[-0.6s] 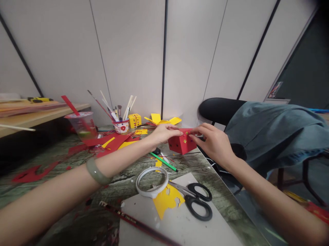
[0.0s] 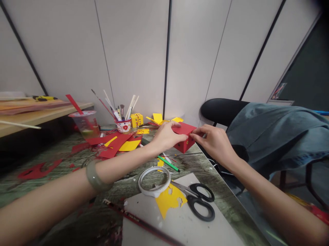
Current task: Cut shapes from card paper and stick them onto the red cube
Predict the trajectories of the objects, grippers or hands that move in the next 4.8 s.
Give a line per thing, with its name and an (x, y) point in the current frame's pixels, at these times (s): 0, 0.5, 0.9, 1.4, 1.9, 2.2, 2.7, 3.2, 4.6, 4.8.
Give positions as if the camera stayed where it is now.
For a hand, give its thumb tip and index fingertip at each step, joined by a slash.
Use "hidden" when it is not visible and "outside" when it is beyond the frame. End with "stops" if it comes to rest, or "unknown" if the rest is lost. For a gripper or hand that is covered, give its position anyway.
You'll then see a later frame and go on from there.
red paper cube: (185, 137) (185, 137) (184, 138) (184, 142) (184, 144) (183, 144) (184, 143) (183, 144) (185, 144) (187, 146)
left hand: (187, 137)/(182, 126) (187, 137)/(181, 126) (186, 137)/(181, 127) (183, 131)/(184, 132) (184, 133)/(185, 134) (184, 132)/(185, 134) (185, 133)/(187, 133) (185, 135)/(187, 131) (184, 140)/(186, 131) (185, 142)/(185, 133)

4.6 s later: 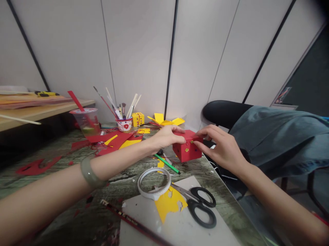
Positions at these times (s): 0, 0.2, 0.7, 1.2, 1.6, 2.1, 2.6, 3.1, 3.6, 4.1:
red paper cube: (187, 146) (188, 147) (190, 147) (182, 138) (183, 139) (186, 148) (184, 147) (184, 147) (180, 141) (175, 143)
left hand: (186, 142)/(188, 132) (187, 144)/(187, 134) (187, 140)/(188, 134) (177, 131)/(178, 128) (186, 129)/(185, 125) (191, 137)/(194, 135) (169, 129)/(170, 131) (142, 177)/(153, 179) (160, 153)/(161, 137) (172, 146)/(174, 142)
right hand: (198, 142)/(197, 138) (197, 140)/(197, 141) (202, 135)/(200, 138) (224, 147)/(220, 152) (215, 149)/(212, 148) (216, 153)/(214, 153) (216, 152)/(214, 151) (203, 151)/(200, 145) (187, 133)/(187, 132) (195, 121)/(188, 127)

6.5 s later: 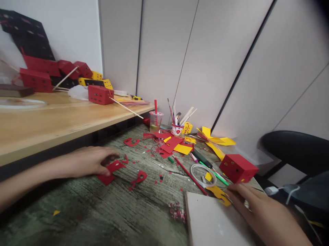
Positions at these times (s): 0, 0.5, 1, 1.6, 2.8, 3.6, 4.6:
red card piece with flower cutout: (111, 172) (130, 164) (212, 234) (218, 244) (223, 244) (223, 245) (212, 223)
black-handled scissors: hidden hidden (264, 233) (256, 218) (226, 183) stops
red and black pencil: (190, 176) (190, 176) (190, 176) (190, 176) (190, 176) (182, 164) (269, 206)
white tape roll: (203, 175) (203, 175) (203, 175) (203, 175) (189, 164) (193, 162) (193, 162)
left hand: (109, 170)/(120, 156) (135, 163)/(128, 166) (220, 233)/(217, 228) (218, 245)/(225, 226) outside outside (202, 225)/(210, 222)

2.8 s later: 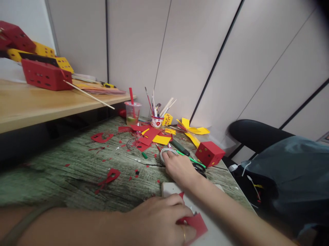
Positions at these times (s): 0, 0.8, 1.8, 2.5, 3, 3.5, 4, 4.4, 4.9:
red card piece with flower cutout: (194, 224) (194, 225) (187, 208) (185, 221) (190, 221) (191, 224) (190, 223) stops
red and black pencil: (158, 148) (161, 156) (232, 184) (233, 188) (261, 202) (253, 198) (252, 198) (245, 198) (241, 198)
left hand: outside/(199, 240) outside/(194, 235) (176, 212)/(184, 208) (177, 233)/(185, 214) (183, 234)/(189, 225) (183, 234)/(194, 227) (181, 234)/(186, 225) stops
right hand: (166, 164)/(165, 158) (167, 164)/(168, 161) (196, 180)/(201, 197) (196, 188)/(197, 209) (196, 203)/(212, 208) (197, 199)/(212, 208) (194, 195)/(209, 206) (192, 197)/(207, 206) (194, 195)/(209, 205)

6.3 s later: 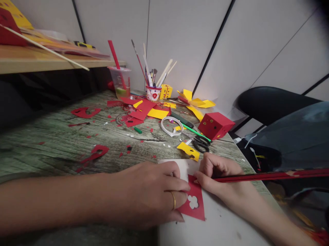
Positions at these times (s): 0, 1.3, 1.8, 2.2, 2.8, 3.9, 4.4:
red card piece with flower cutout: (193, 200) (194, 204) (194, 205) (193, 206) (199, 212) stops
red and black pencil: (265, 176) (271, 181) (265, 184) (267, 175) (272, 173) (261, 184) (261, 186)
left hand: (183, 217)/(187, 205) outside/(198, 201) (188, 244)/(198, 199) (188, 243)/(197, 200) (192, 222)/(202, 202) (185, 216)/(205, 201) (187, 216)/(207, 202)

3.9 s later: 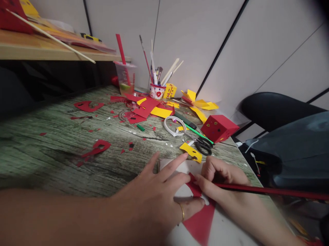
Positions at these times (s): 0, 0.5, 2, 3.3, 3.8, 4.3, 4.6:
red and black pencil: (270, 191) (270, 193) (256, 188) (258, 188) (264, 183) (261, 186) (259, 185)
left hand: (187, 218)/(208, 204) (189, 219)/(210, 205) (188, 216)/(213, 204) (177, 224)/(204, 204) (168, 236)/(204, 206) (171, 235)/(204, 205) (172, 237)/(204, 207)

